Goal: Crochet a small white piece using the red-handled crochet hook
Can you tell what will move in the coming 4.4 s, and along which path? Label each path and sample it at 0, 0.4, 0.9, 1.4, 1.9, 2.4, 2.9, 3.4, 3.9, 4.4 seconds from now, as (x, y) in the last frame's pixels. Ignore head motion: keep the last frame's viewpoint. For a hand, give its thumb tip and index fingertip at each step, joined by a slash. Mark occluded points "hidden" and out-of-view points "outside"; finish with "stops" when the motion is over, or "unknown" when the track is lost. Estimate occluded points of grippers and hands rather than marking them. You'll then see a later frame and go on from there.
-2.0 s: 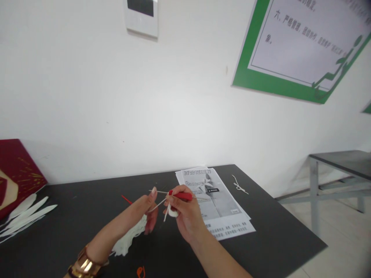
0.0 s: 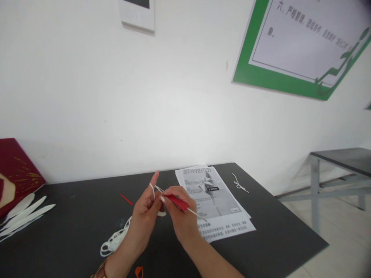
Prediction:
red-handled crochet hook: (179, 203) (182, 199) (178, 204) (180, 196) (181, 195) (182, 189) (184, 194) (179, 188) (178, 189) (183, 188)
small white crochet piece with yarn: (162, 205) (161, 204) (158, 205) (162, 203) (162, 201) (163, 196) (162, 193) (161, 197) (164, 198) (167, 197)
left hand: (164, 192)/(155, 173) (167, 192)/(159, 174) (164, 192)/(156, 172) (166, 193)/(155, 173) (165, 192)/(154, 173) (166, 192)/(154, 170) (163, 192)/(151, 169) (163, 196)/(151, 166) (166, 197)/(155, 169) (170, 196)/(154, 173)
right hand: (165, 198)/(164, 196) (167, 195)/(169, 193) (167, 196)/(164, 193) (167, 194)/(171, 191) (168, 192)/(171, 189) (180, 183)/(175, 181) (175, 192)/(175, 189) (179, 185)/(176, 184) (176, 187)/(176, 187) (172, 191)/(175, 187)

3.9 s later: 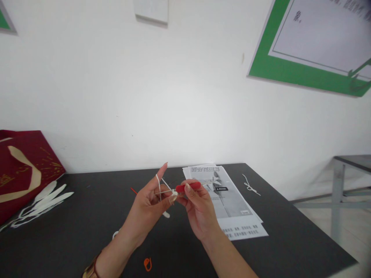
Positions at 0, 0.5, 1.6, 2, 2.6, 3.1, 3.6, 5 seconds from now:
red-handled crochet hook: (188, 187) (192, 186) (197, 186) (195, 189) (194, 188) (196, 185) (189, 200) (186, 200)
small white crochet piece with yarn: (173, 195) (176, 194) (180, 195) (177, 195) (175, 196) (174, 195) (170, 191) (166, 193)
left hand: (176, 194)/(165, 165) (179, 193)/(164, 169) (184, 196)/(169, 169) (181, 194)/(163, 167) (178, 192)/(166, 167) (178, 194)/(162, 164) (173, 189)/(157, 166) (168, 191)/(162, 163)
right hand: (186, 184)/(186, 184) (182, 188)/(185, 184) (184, 187)/(188, 184) (180, 190)/(185, 187) (183, 191)/(188, 187) (186, 185)/(186, 182) (180, 199)/(176, 194) (176, 198)/(174, 193)

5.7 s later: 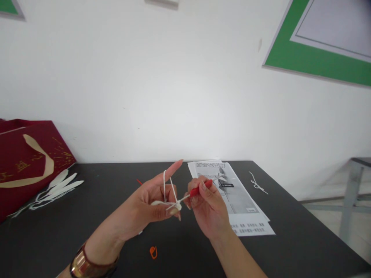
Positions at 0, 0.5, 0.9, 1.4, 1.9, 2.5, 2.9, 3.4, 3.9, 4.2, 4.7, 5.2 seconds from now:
red-handled crochet hook: (201, 188) (209, 188) (211, 190) (214, 191) (215, 207) (199, 207) (199, 201) (202, 184) (197, 202) (186, 211) (196, 209) (214, 197)
small white crochet piece with yarn: (173, 206) (173, 211) (173, 212) (173, 211) (170, 201) (168, 185) (171, 182) (169, 181) (167, 180) (166, 179) (167, 181) (171, 194)
left hand: (179, 208)/(180, 163) (179, 216)/(184, 168) (179, 218)/(185, 169) (180, 214)/(183, 168) (176, 204)/(179, 164) (175, 183)/(163, 156) (177, 180)/(159, 157) (176, 180)/(158, 155) (173, 181)/(162, 157) (173, 178)/(149, 148) (173, 179)/(157, 150) (178, 198)/(174, 164)
right hand: (200, 182)/(198, 189) (208, 182)/(206, 191) (210, 184)/(209, 195) (213, 186)/(210, 195) (200, 204)/(195, 206) (189, 202)/(184, 198) (190, 200)/(184, 194) (201, 179)/(194, 181) (192, 200)/(184, 195) (183, 214)/(172, 202) (190, 207)/(182, 198) (209, 195)/(201, 194)

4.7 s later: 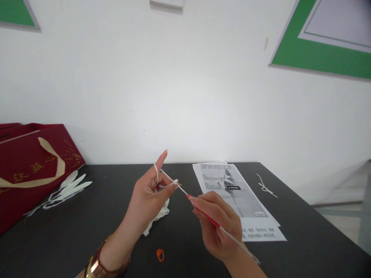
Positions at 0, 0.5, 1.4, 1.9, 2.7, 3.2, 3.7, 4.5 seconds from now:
red-handled crochet hook: (204, 213) (223, 201) (225, 201) (224, 201) (221, 202) (222, 203) (221, 202) (215, 207)
small white crochet piece with yarn: (174, 183) (178, 196) (183, 218) (182, 223) (179, 224) (179, 216) (179, 218) (178, 187)
left hand: (180, 181)/(163, 152) (186, 200)/(180, 166) (185, 226)/(196, 185) (182, 230)/(197, 188) (177, 235)/(197, 191) (179, 228)/(196, 186) (177, 228)/(196, 187) (185, 187)/(171, 159)
right hand: (197, 210)/(190, 201) (218, 199)/(209, 198) (224, 194)/(217, 201) (223, 194)/(215, 203) (222, 195)/(215, 203) (221, 200)/(214, 203) (220, 196)/(214, 202) (206, 205)/(202, 198)

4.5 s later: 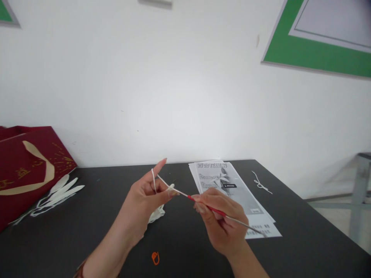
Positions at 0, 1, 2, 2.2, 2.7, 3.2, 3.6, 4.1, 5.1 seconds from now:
red-handled crochet hook: (208, 207) (188, 213) (199, 201) (200, 203) (203, 208) (206, 210) (215, 206) (216, 202) (215, 213)
small white crochet piece with yarn: (170, 188) (165, 183) (172, 191) (172, 192) (173, 198) (171, 200) (171, 202) (171, 211) (166, 213)
left hand: (177, 187)/(165, 159) (170, 183)/(144, 159) (178, 194)/(160, 157) (179, 194)/(162, 157) (179, 202)/(167, 162) (176, 204)/(168, 164) (175, 206)/(171, 165) (170, 219)/(176, 171) (166, 224)/(179, 174)
right hand: (199, 205)/(193, 199) (185, 221)/(175, 211) (191, 201)/(187, 195) (194, 204)/(189, 199) (197, 209)/(191, 205) (199, 211)/(192, 208) (210, 206)/(204, 204) (215, 200)/(209, 202) (209, 215)/(203, 210)

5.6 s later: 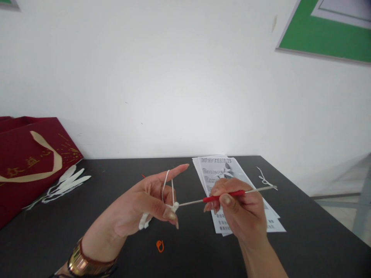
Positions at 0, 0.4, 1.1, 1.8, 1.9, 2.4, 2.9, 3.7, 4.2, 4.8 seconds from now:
red-handled crochet hook: (224, 196) (223, 193) (209, 182) (205, 180) (205, 179) (206, 179) (206, 181) (203, 206) (211, 199) (217, 195)
small white crochet piece with yarn: (174, 207) (175, 211) (178, 193) (168, 184) (168, 183) (169, 183) (168, 182) (168, 179) (162, 179) (156, 180)
left hand: (173, 216)/(187, 168) (171, 223)/(189, 171) (188, 198)/(187, 163) (178, 180)/(177, 152) (180, 180)/(175, 150) (184, 181)/(171, 148) (182, 180)/(161, 149) (181, 185)/(175, 153) (175, 185)/(167, 146) (172, 186)/(164, 145)
right hand: (222, 195)/(216, 195) (222, 188)/(216, 194) (207, 174)/(202, 181) (204, 171)/(200, 176) (204, 172)/(200, 176) (207, 172)/(201, 175) (208, 176)/(201, 175) (197, 207)/(190, 198) (206, 197)/(202, 192) (217, 192)/(210, 187)

